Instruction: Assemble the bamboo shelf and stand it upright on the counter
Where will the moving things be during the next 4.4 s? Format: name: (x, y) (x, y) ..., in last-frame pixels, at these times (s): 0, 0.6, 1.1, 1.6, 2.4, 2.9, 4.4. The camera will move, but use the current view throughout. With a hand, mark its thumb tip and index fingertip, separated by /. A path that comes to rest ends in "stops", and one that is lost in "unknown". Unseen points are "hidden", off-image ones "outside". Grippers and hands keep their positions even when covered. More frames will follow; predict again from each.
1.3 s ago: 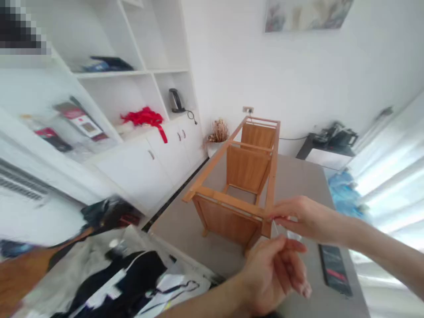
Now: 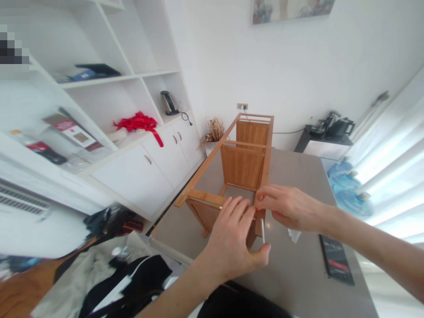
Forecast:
bamboo shelf: (237, 179) (239, 176) (240, 176) (241, 175) (240, 166) (238, 167) (245, 165)
small metal hex key: (263, 231) (263, 231) (266, 232) (275, 193) (263, 189) (260, 192) (267, 187)
left hand: (264, 245)/(258, 209) (252, 229)/(263, 212) (255, 231)/(265, 213) (265, 224)/(263, 199) (264, 205)/(263, 187) (259, 198)/(259, 199) (260, 189)/(264, 196)
right hand: (271, 210)/(259, 212) (261, 197)/(252, 194) (266, 244)/(272, 266) (280, 201)/(273, 206) (272, 189)/(267, 193) (266, 193)/(268, 200) (270, 187)/(272, 196)

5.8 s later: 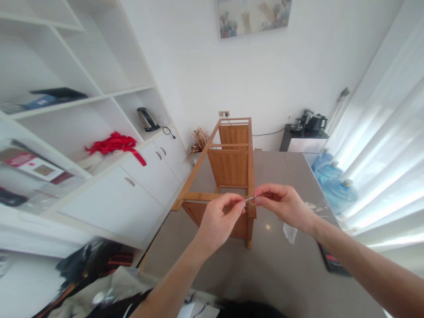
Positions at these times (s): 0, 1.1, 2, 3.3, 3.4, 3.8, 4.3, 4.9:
bamboo shelf: (225, 178) (225, 178) (220, 179) (214, 182) (214, 182) (218, 182) (218, 182) (221, 179)
small metal hex key: (250, 199) (256, 190) (251, 198) (246, 205) (247, 204) (245, 212) (244, 212) (253, 201)
left hand: (242, 203)/(246, 203) (245, 201)/(248, 200) (244, 215)/(246, 201) (249, 223)/(243, 203) (248, 224)/(242, 202) (250, 229)/(253, 242) (241, 223)/(236, 237) (239, 207)/(240, 200)
right hand: (256, 200)/(254, 200) (258, 191)/(257, 196) (261, 203)/(259, 207) (252, 204)/(259, 215) (251, 200)/(258, 209) (238, 200)/(244, 206) (254, 213)/(244, 211) (259, 199)/(265, 204)

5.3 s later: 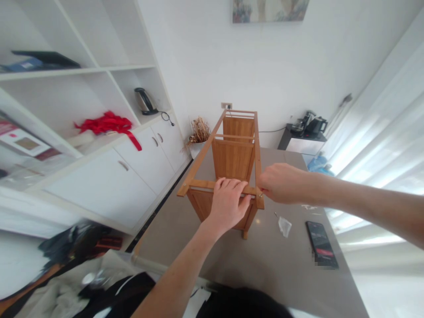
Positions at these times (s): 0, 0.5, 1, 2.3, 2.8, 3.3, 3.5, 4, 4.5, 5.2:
small metal hex key: (262, 192) (258, 194) (263, 190) (265, 189) (263, 186) (265, 185) (264, 183) (268, 184) stops
left hand: (249, 195)/(249, 188) (254, 201)/(256, 198) (277, 202)/(268, 202) (246, 185)/(250, 186) (264, 185)/(267, 186) (264, 181)/(265, 189) (262, 179)/(264, 189) (266, 182)/(262, 196) (265, 185)/(264, 200) (270, 182)/(272, 189)
right hand: (271, 188)/(274, 194) (270, 197)/(274, 203) (266, 197)/(268, 197) (273, 185)/(276, 190) (268, 186)/(270, 191) (270, 184)/(274, 192) (268, 183)/(271, 191) (271, 186)/(273, 195) (275, 194)/(273, 201) (279, 181)/(270, 186)

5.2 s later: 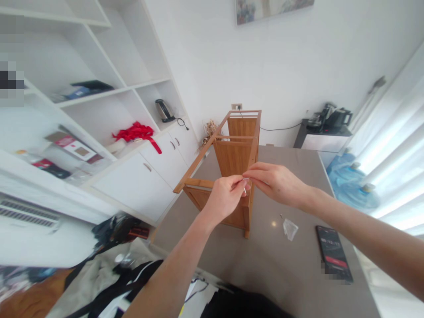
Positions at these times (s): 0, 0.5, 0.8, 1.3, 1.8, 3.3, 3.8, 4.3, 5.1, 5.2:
small metal hex key: (245, 185) (247, 185) (247, 184) (248, 185) (253, 183) (241, 184) (239, 189) (237, 188) (242, 183) (237, 182)
left hand: (246, 181)/(252, 188) (247, 184)/(251, 192) (245, 185)/(251, 192) (247, 185)/(253, 192) (251, 187)/(247, 202) (245, 191)/(244, 198) (242, 217)/(239, 190) (241, 213)/(238, 190) (245, 210)/(241, 186) (245, 211)/(241, 189)
right hand: (252, 181)/(247, 185) (253, 182)/(252, 186) (251, 184)/(252, 188) (254, 185)/(254, 189) (261, 187)/(267, 193) (249, 186)/(249, 190) (247, 190)/(245, 193) (242, 195)/(243, 193) (244, 188)/(244, 190) (239, 188)/(243, 190)

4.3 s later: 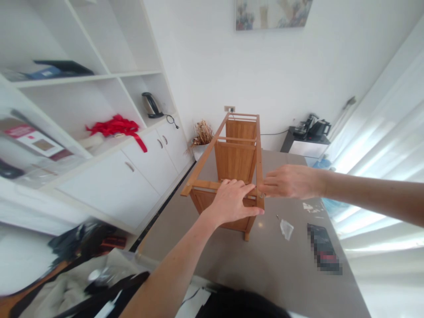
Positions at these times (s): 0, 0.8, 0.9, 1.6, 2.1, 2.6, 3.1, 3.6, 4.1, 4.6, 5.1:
bamboo shelf: (233, 170) (239, 168) (238, 167) (224, 175) (212, 178) (211, 179) (211, 179) (218, 178) (238, 179) (257, 178) (249, 176)
small metal hex key: (260, 189) (266, 184) (260, 184) (178, 181) (172, 183) (170, 184) (169, 182) (165, 160) (214, 155) (257, 150) (258, 184)
left hand: (265, 214)/(254, 192) (266, 211)/(257, 188) (267, 212)/(258, 191) (186, 189)/(191, 180) (181, 193)/(187, 186) (175, 190)/(179, 191) (169, 187)/(175, 184) (179, 187)/(186, 183) (216, 178)/(223, 184) (220, 200)/(217, 204) (204, 177)/(204, 175)
right hand: (268, 196)/(265, 194) (271, 189)/(266, 192) (266, 189)/(265, 191) (180, 176)/(188, 184) (172, 178)/(182, 185) (168, 183)/(179, 189) (168, 179)/(177, 181) (168, 159)/(180, 168) (218, 154)/(215, 161) (261, 150)/(258, 157) unknown

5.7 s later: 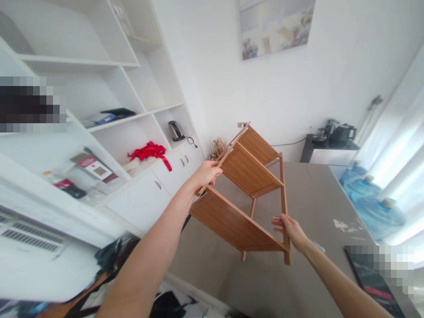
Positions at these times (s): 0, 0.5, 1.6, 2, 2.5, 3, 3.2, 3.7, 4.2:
bamboo shelf: (246, 187) (240, 190) (244, 190) (244, 190) (240, 191) stops
small metal hex key: (278, 230) (274, 219) (264, 214) (257, 212) (255, 216) stops
left hand: (222, 174)/(223, 171) (247, 187)/(247, 184) (256, 220)/(257, 219) (255, 217)/(259, 221) (253, 217)/(253, 225) (254, 218)/(254, 224) (254, 218)/(254, 224) (251, 218)/(256, 223) (261, 223)/(261, 231)
right hand: (276, 216)/(272, 218) (279, 210)/(277, 218) (268, 204)/(276, 216) (259, 213)/(272, 218) (258, 219)/(265, 224) (258, 219)/(268, 225) (256, 219)/(265, 225) (254, 216)/(266, 224) (254, 219)/(262, 222)

